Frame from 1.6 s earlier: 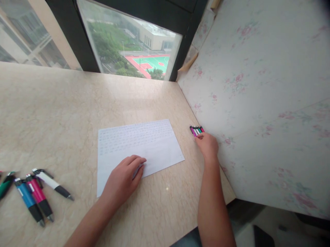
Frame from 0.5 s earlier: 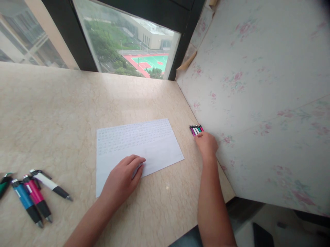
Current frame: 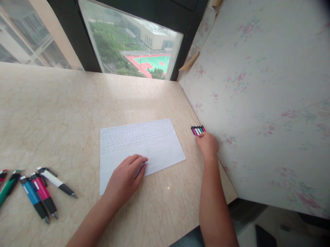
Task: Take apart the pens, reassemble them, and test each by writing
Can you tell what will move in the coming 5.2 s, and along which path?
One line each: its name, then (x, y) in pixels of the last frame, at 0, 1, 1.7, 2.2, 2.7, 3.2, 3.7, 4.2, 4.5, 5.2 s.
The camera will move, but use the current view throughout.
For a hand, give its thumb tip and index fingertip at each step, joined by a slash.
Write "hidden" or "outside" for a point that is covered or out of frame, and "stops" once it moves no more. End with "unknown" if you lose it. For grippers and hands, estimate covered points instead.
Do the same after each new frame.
white pen barrel with black clip: (51, 177) (43, 186) (101, 153) (113, 162) (113, 164) (113, 163) (113, 162) (94, 160) (95, 161) (108, 155)
black rubber pen grip: (66, 189) hidden (130, 156) (137, 158) (137, 157) (137, 156) (136, 154) (119, 150) (120, 151) (142, 151)
silver pen tip cone: (75, 196) (68, 206) (139, 157) (145, 157) (143, 156) (145, 155) (144, 151) (144, 148) (138, 146) hidden
left hand: (144, 166)/(147, 164) (65, 187)/(56, 196) (123, 158)/(122, 154) (131, 159)/(133, 157) (132, 159)/(134, 157) (131, 159)/(132, 156) (129, 157)/(131, 156) (113, 151)/(114, 152) (114, 153)/(116, 152) (119, 153)/(121, 151)
right hand: (198, 137)/(198, 138) (144, 158)/(147, 163) (152, 147)/(144, 161) (145, 152)/(150, 165) (144, 155)/(145, 163) (146, 153)/(146, 160) (145, 153)/(144, 152) (146, 149)/(145, 149) (141, 148)/(138, 149) (146, 152)/(142, 151)

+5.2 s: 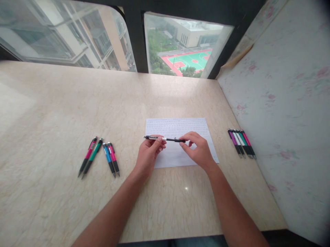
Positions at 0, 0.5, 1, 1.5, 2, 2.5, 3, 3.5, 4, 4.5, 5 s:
black inner pen tube: (170, 140) (166, 138) (170, 141) (173, 143) (174, 143) (172, 142) (172, 141) (172, 141) (182, 138) (182, 135) (175, 138)
left hand: (162, 138)/(162, 138) (160, 138)/(159, 137) (163, 139)/(164, 139) (168, 142)/(168, 142) (168, 142)/(168, 142) (167, 141)/(167, 141) (166, 141)/(167, 141) (166, 141)/(167, 140) (161, 138)/(162, 139) (157, 136)/(159, 137) (158, 138)/(160, 138)
right hand: (182, 143)/(179, 141) (178, 140)/(179, 137) (185, 137)/(180, 146) (180, 141)/(178, 150) (180, 143)/(179, 147) (180, 142)/(179, 147) (179, 145)/(178, 142) (182, 143)/(180, 142) (194, 138)/(192, 137) (189, 138)/(186, 135) (189, 142)/(181, 138)

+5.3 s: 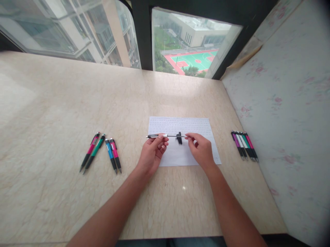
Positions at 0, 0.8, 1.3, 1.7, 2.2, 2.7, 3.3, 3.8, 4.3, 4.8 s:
white pen barrel with black clip: (157, 136) (159, 137) (155, 136) (160, 137) (153, 135) (161, 138) (161, 138) (164, 138) (177, 145) (193, 138)
thin ink refill: (175, 136) (174, 141) (173, 138) (175, 141) (190, 135) (183, 136) (184, 138) (182, 136) stops
left hand: (163, 136)/(164, 136) (168, 138)/(166, 137) (163, 135)/(161, 135) (168, 138)/(166, 137) (160, 134)/(159, 135) (169, 140)/(169, 140) (169, 140)/(168, 139) (171, 140)/(171, 145) (180, 149)/(175, 159) (176, 147)/(178, 155)
right hand: (190, 139)/(185, 137) (182, 143)/(182, 146) (188, 137)/(188, 139) (182, 142)/(178, 142) (192, 140)/(190, 139) (182, 140)/(176, 143) (187, 138)/(183, 138) (191, 136)/(187, 137) (178, 148)/(174, 144) (197, 136)/(192, 136)

